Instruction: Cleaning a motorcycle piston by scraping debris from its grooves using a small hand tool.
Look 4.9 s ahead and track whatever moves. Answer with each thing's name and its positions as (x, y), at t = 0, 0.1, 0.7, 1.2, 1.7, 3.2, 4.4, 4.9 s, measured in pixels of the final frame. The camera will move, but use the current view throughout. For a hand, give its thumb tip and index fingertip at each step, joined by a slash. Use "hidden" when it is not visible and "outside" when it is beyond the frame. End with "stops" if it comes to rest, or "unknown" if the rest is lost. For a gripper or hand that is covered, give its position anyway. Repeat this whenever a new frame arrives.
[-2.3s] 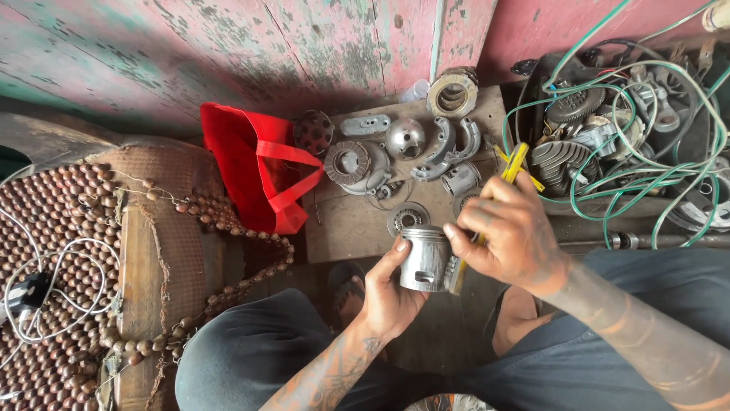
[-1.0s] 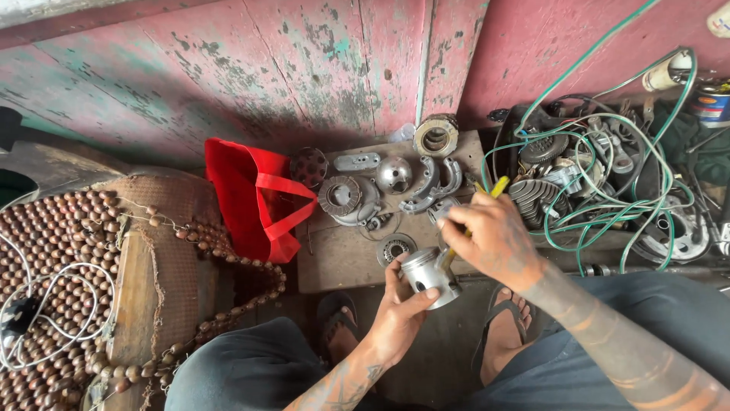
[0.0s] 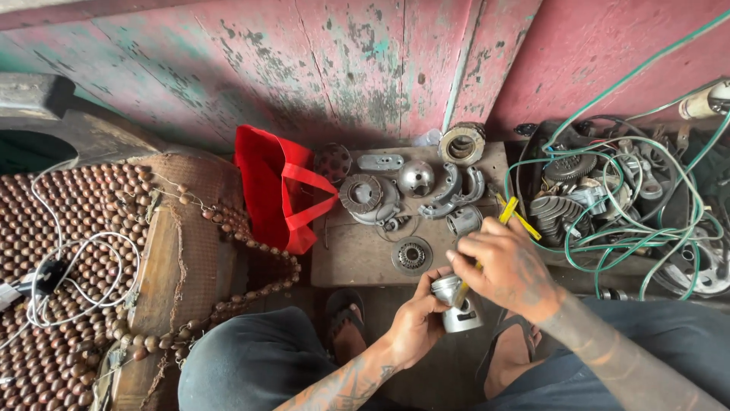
silver motorcycle piston: (456, 304) (465, 297) (446, 293) (449, 296) (437, 288) (432, 280) (435, 288) (439, 290)
yellow-handled wire brush: (484, 253) (494, 240) (488, 246) (481, 250) (468, 267) (470, 269) (468, 265) (482, 244)
left hand: (444, 306)/(453, 269) (452, 293)/(453, 271) (443, 285)/(447, 270) (435, 292)/(442, 277) (433, 285)/(437, 271) (425, 273)/(424, 266) (439, 282)/(437, 268) (431, 278)/(441, 273)
right hand: (450, 253)/(472, 265) (462, 238)/(488, 253) (456, 243)/(478, 257) (447, 251)/(474, 264) (438, 270)/(458, 276) (441, 267)/(465, 273) (438, 263)/(458, 273) (454, 239)/(479, 251)

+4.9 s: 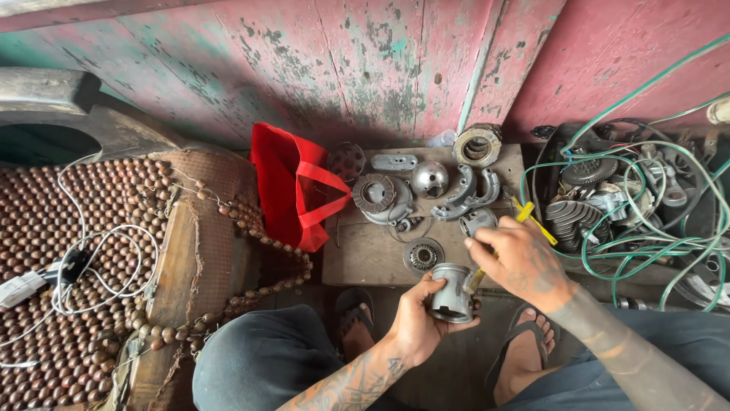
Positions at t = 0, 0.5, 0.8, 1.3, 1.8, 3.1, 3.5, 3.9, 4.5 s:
silver motorcycle piston: (452, 293) (445, 284) (430, 270) (431, 278) (432, 277) (434, 285) (430, 286) stops
yellow-handled wire brush: (497, 249) (485, 261) (533, 227) (495, 261) (501, 256) (512, 264) (496, 275) (490, 281) (482, 283)
left hand: (444, 281)/(454, 276) (436, 278)/(440, 262) (418, 268)/(427, 239) (418, 265)/(438, 238) (421, 267)/(432, 243) (423, 279)/(432, 253) (414, 280)/(432, 251) (414, 280)/(432, 251) (413, 274)/(434, 252)
right hand: (468, 243)/(494, 256) (454, 253)/(483, 271) (518, 206)/(521, 226) (482, 259)/(481, 268) (479, 250)/(482, 269) (476, 268)/(486, 280) (467, 272)/(478, 294) (464, 280)/(466, 297) (458, 281)/(463, 305)

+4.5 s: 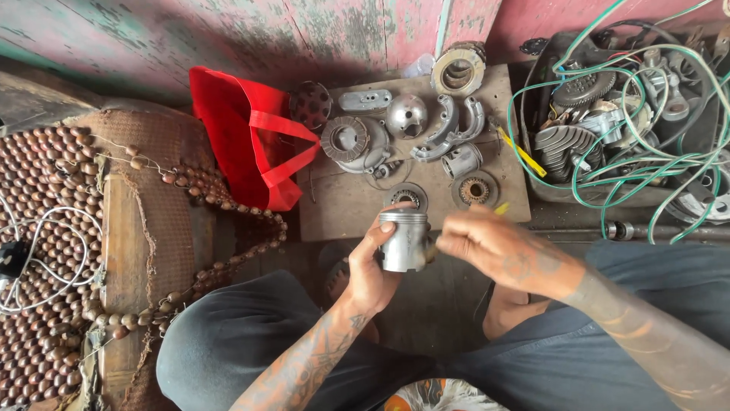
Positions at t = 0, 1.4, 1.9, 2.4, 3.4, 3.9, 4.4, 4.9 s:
silver motorcycle piston: (404, 241) (416, 228) (415, 234) (426, 227) (419, 226) (416, 229) (407, 224) (401, 225)
yellow-handled wire brush: (465, 232) (474, 209) (472, 236) (482, 216) (496, 202) (496, 199) (471, 230) (494, 210)
left hand: (390, 229)/(413, 201) (392, 212)/(424, 207) (403, 217)/(433, 218) (409, 231)/(417, 198) (404, 236)/(408, 192) (407, 238)/(408, 194) (407, 245)/(399, 190) (398, 261)/(388, 183)
right hand: (438, 232)/(446, 256) (463, 205)/(480, 219) (451, 235)/(473, 247) (466, 219)/(483, 234) (472, 208)/(487, 212) (470, 204)/(486, 208) (449, 243)/(478, 248) (470, 222)/(488, 225)

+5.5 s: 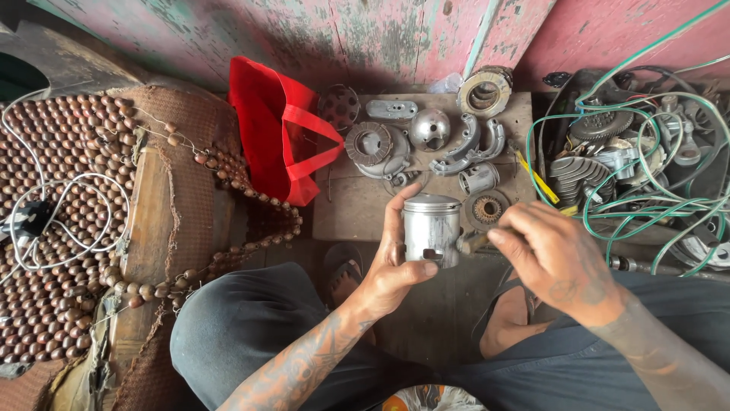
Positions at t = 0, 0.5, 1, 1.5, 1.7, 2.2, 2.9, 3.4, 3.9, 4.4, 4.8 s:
silver motorcycle piston: (431, 231) (436, 237) (441, 242) (450, 241) (450, 241) (457, 240) (454, 238) (450, 239) (445, 241) (442, 239) (436, 234)
yellow-handled wire brush: (516, 228) (509, 243) (511, 250) (538, 228) (532, 230) (519, 242) (515, 239) (508, 229) (504, 239) (499, 249) (495, 246)
left hand: (434, 267)/(419, 185) (427, 268)/(432, 195) (426, 270)/(440, 198) (443, 275)/(443, 201) (451, 276)/(440, 202) (468, 272)/(444, 200) (467, 272)/(445, 210) (451, 261)/(444, 201) (428, 251)/(440, 208) (426, 255)/(436, 210) (428, 255)/(422, 207)
right hand: (492, 233)/(510, 243) (481, 256)/(504, 261) (480, 266)/(506, 267) (505, 234)/(524, 240) (504, 235)/(521, 243) (490, 247)/(498, 250) (501, 234)/(503, 241) (500, 227)/(499, 228) (491, 233)/(506, 251) (487, 250)/(486, 235) (484, 244)/(507, 257)

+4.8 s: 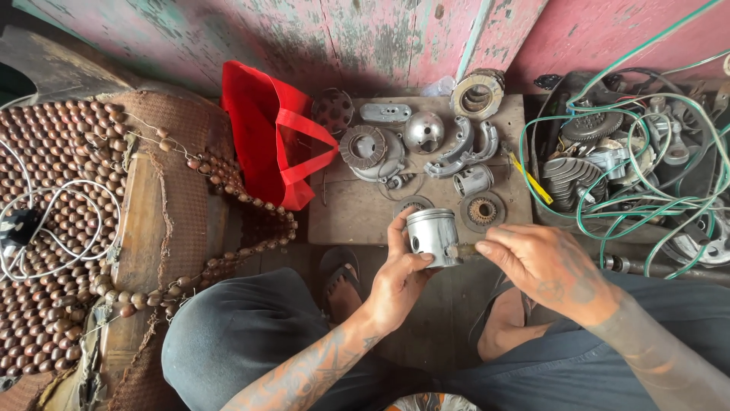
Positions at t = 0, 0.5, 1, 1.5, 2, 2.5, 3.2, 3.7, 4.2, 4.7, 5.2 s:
silver motorcycle piston: (432, 237) (426, 235) (429, 239) (440, 248) (436, 259) (439, 267) (441, 269) (443, 270) (441, 265) (449, 264) (446, 261)
yellow-handled wire brush: (490, 248) (493, 250) (501, 252) (526, 227) (540, 242) (531, 255) (529, 260) (528, 266) (525, 271) (537, 254) (524, 260)
left hand: (424, 258)/(417, 211) (418, 257)/(409, 208) (427, 263)/(410, 211) (428, 278)/(429, 211) (435, 299)/(433, 213) (422, 302)/(437, 217) (411, 299)/(439, 220) (411, 303)/(439, 222) (419, 299)/(436, 221) (436, 298)/(441, 220) (444, 298)/(440, 222)
right hand: (480, 246)/(503, 259) (483, 248)/(512, 263) (473, 261)/(500, 267) (505, 231)/(526, 248) (511, 255)/(529, 257) (501, 307)/(514, 262) (496, 310)/(516, 263) (495, 309)/(513, 265) (485, 308)/(512, 268) (497, 281)/(543, 270) (487, 288)/(520, 277)

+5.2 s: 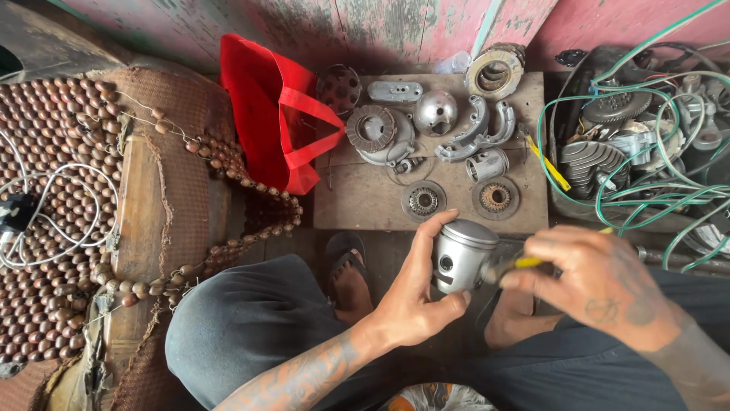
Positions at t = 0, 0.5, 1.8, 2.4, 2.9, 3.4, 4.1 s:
silver motorcycle piston: (462, 257) (462, 256) (448, 248) (447, 245) (444, 239) (447, 244) (448, 247)
yellow-handled wire brush: (544, 256) (535, 263) (540, 227) (524, 237) (524, 239) (519, 243) (531, 240)
left hand: (459, 297)/(456, 215) (459, 295)/(455, 214) (467, 272)/(435, 208) (466, 266)/(434, 209) (461, 264)/(432, 209) (467, 266)/(436, 207) (441, 262)/(447, 209)
right hand: (503, 284)/(538, 273) (492, 290)/(537, 280) (497, 247)/(555, 248) (476, 258)/(525, 254) (477, 253)/(536, 257) (472, 258)/(521, 258) (488, 250)/(509, 258)

